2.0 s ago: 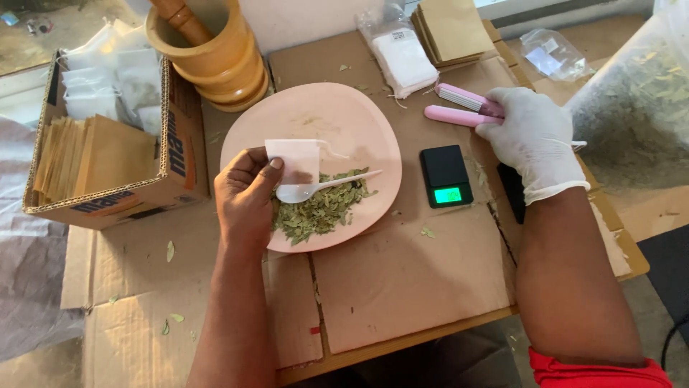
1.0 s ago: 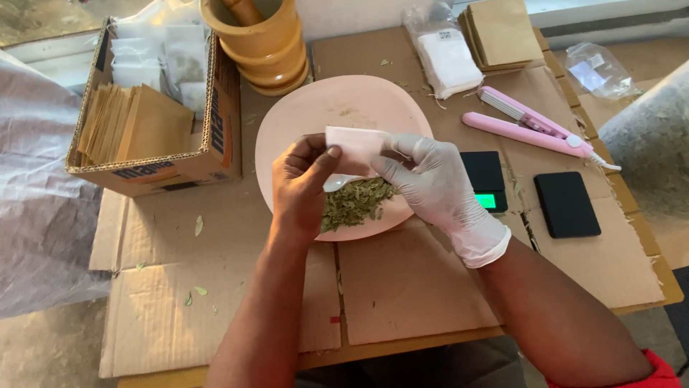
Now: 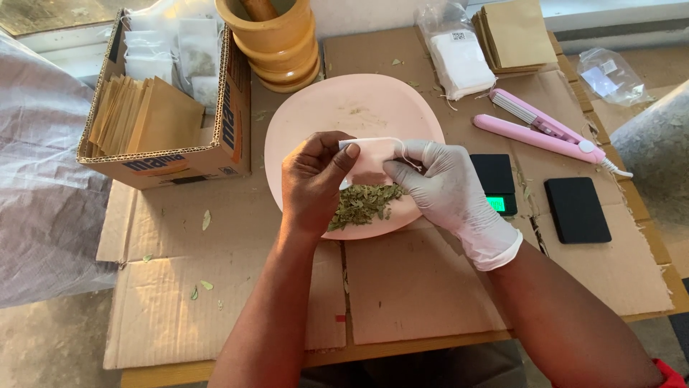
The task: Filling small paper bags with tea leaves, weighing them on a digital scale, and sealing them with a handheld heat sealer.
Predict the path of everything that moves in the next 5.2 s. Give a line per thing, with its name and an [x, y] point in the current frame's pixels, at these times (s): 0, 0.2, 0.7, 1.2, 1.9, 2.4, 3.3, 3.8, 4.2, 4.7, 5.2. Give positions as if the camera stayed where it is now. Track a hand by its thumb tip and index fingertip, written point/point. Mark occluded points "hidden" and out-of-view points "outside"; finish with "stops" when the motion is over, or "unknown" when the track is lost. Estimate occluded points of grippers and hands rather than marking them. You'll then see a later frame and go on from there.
white filled tea bag: [368, 160] [368, 159] [368, 160] [359, 158] [317, 237] stops
brown paper envelope: [520, 33] [520, 33] [520, 33] [520, 33] [520, 33] [520, 33] [520, 33] [520, 33] [467, 39] [340, 132] [343, 136]
left hand: [354, 145]/[356, 141] [355, 146]/[355, 142] [355, 147]/[355, 144] [346, 147]/[345, 143] [306, 225]/[301, 216] [300, 219]/[282, 199] [335, 130]/[331, 111] [328, 125]/[326, 111] [321, 127]/[317, 109] [335, 134]/[326, 114] [347, 139]/[329, 103]
right hand: [382, 167]/[379, 162] [381, 167]/[378, 162] [378, 165]/[375, 160] [385, 162]/[381, 152] [419, 140]/[413, 127] [437, 134]/[430, 118] [521, 73]/[511, 65] [521, 65]/[510, 72] [503, 36]/[490, 26] [366, 123]/[354, 113] [364, 144]/[368, 110]

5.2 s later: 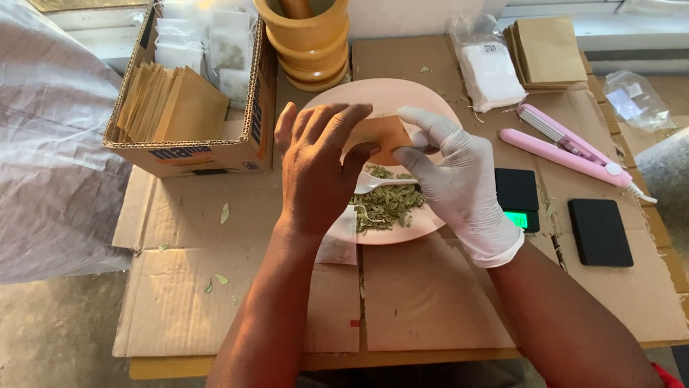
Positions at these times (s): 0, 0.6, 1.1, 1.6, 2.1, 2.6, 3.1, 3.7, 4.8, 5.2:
brown paper envelope: [375, 140] [375, 141] [371, 124] [358, 113] [353, 115] [374, 113] [375, 132] [383, 129] [376, 142] [374, 144]
left hand: [382, 144]/[367, 106] [393, 143]/[374, 117] [358, 154]/[371, 142] [353, 146]/[361, 136] [361, 142]/[364, 135] [393, 157]/[410, 148] [345, 128]/[337, 94] [350, 137]/[333, 101] [381, 159]/[379, 106] [373, 176]/[380, 100]
right hand: [395, 149]/[403, 116] [387, 158]/[401, 149] [397, 144]/[397, 154] [389, 148]/[387, 156] [387, 153]/[377, 139] [396, 150]/[392, 117] [380, 154]/[380, 130] [393, 144]/[388, 133] [397, 146]/[379, 132] [396, 149]/[374, 118]

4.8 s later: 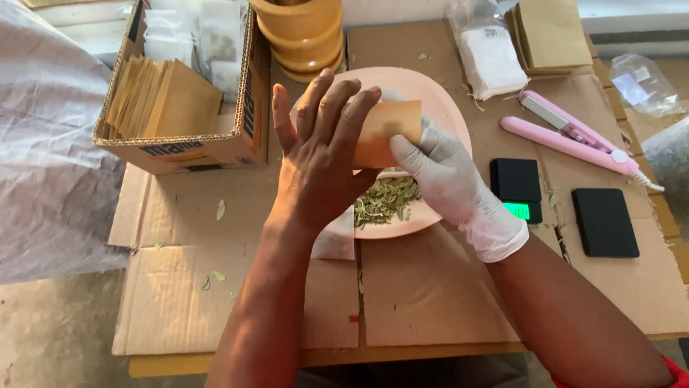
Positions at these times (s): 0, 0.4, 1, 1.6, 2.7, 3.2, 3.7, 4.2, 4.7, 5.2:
white filled tea bag: [336, 235] [336, 235] [336, 235] [336, 235] [345, 215] [449, 107] [444, 108] [451, 105] stops
brown paper envelope: [371, 134] [370, 135] [341, 123] [310, 109] [314, 109] [348, 133] [364, 140] [366, 141] stops
left hand: [378, 151]/[373, 96] [370, 168]/[375, 89] [347, 158]/[332, 81] [324, 148]/[293, 68] [342, 146]/[299, 68] [367, 167]/[348, 94] [375, 179]/[366, 102] [381, 180]/[368, 101] stops
right hand: [393, 137]/[375, 123] [392, 140]/[369, 108] [458, 106]/[405, 93] [326, 228]/[310, 193] [352, 219]/[349, 207] [456, 96]/[480, 89] [456, 96]/[470, 91] [462, 95]/[481, 91] stops

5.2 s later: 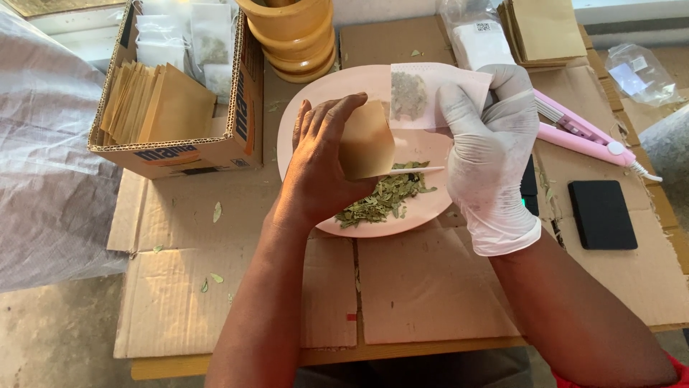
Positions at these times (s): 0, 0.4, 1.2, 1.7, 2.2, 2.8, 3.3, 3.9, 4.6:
white filled tea bag: [438, 97] [438, 98] [416, 103] [409, 115] [400, 122] [395, 131] [391, 140] stops
brown paper envelope: [363, 140] [364, 141] [352, 135] [350, 142] [345, 140] [346, 144] [347, 149] stops
left hand: [374, 181]/[363, 100] [373, 180]/[363, 101] [365, 173]/[348, 90] [384, 194]/[344, 89] [335, 124]/[336, 95] [333, 122]/[340, 116] [337, 125]/[343, 130] [336, 124]/[342, 133] [341, 127]/[351, 137]
right hand: [449, 87]/[469, 84] [447, 89]/[467, 85] [417, 110]/[439, 99] [394, 134]/[412, 77] [387, 142]/[395, 97] [375, 140]/[384, 112] [377, 151]/[379, 119] [374, 145]/[369, 129] [374, 153]/[374, 129]

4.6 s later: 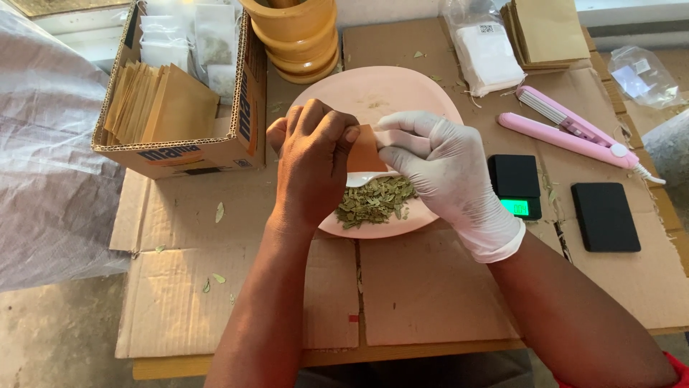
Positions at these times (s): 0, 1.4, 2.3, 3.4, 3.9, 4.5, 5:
white filled tea bag: [396, 143] [412, 131] [379, 145] [372, 147] hidden hidden hidden
brown paper envelope: [352, 150] [342, 101] [326, 118] [329, 118] [333, 117] [326, 110] [324, 137]
left hand: [346, 127]/[356, 137] [326, 97]/[361, 57] [257, 104]/[335, 79] [256, 113]/[334, 79] [262, 105]/[357, 74] [269, 105]/[342, 65] [269, 104]/[295, 83]
right hand: [379, 152]/[379, 128] [394, 128]/[391, 96] [382, 163]/[378, 142] [378, 163]/[372, 137] [377, 197]/[368, 157] [382, 199]/[356, 141] [379, 206]/[349, 155]

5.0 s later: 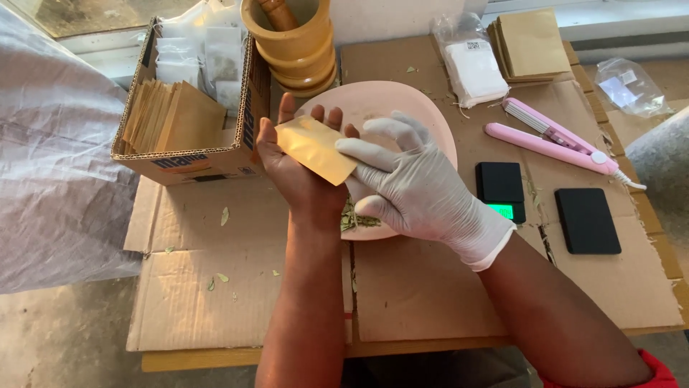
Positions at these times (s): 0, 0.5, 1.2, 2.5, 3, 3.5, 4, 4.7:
brown paper envelope: [317, 150] [333, 145] [343, 121] [344, 142] [338, 141] [350, 145] stops
left hand: [267, 121]/[290, 102] [303, 115]/[308, 107] [352, 120]/[389, 103] [297, 119]/[328, 99] [289, 119]/[319, 104] [299, 123]/[334, 98] stops
right hand: [360, 211]/[337, 166] [355, 205]/[342, 166] [369, 201]/[362, 166] [364, 204]/[346, 154] [363, 213]/[345, 168] [355, 210]/[364, 164] [353, 207]/[354, 155] [351, 203]/[355, 143]

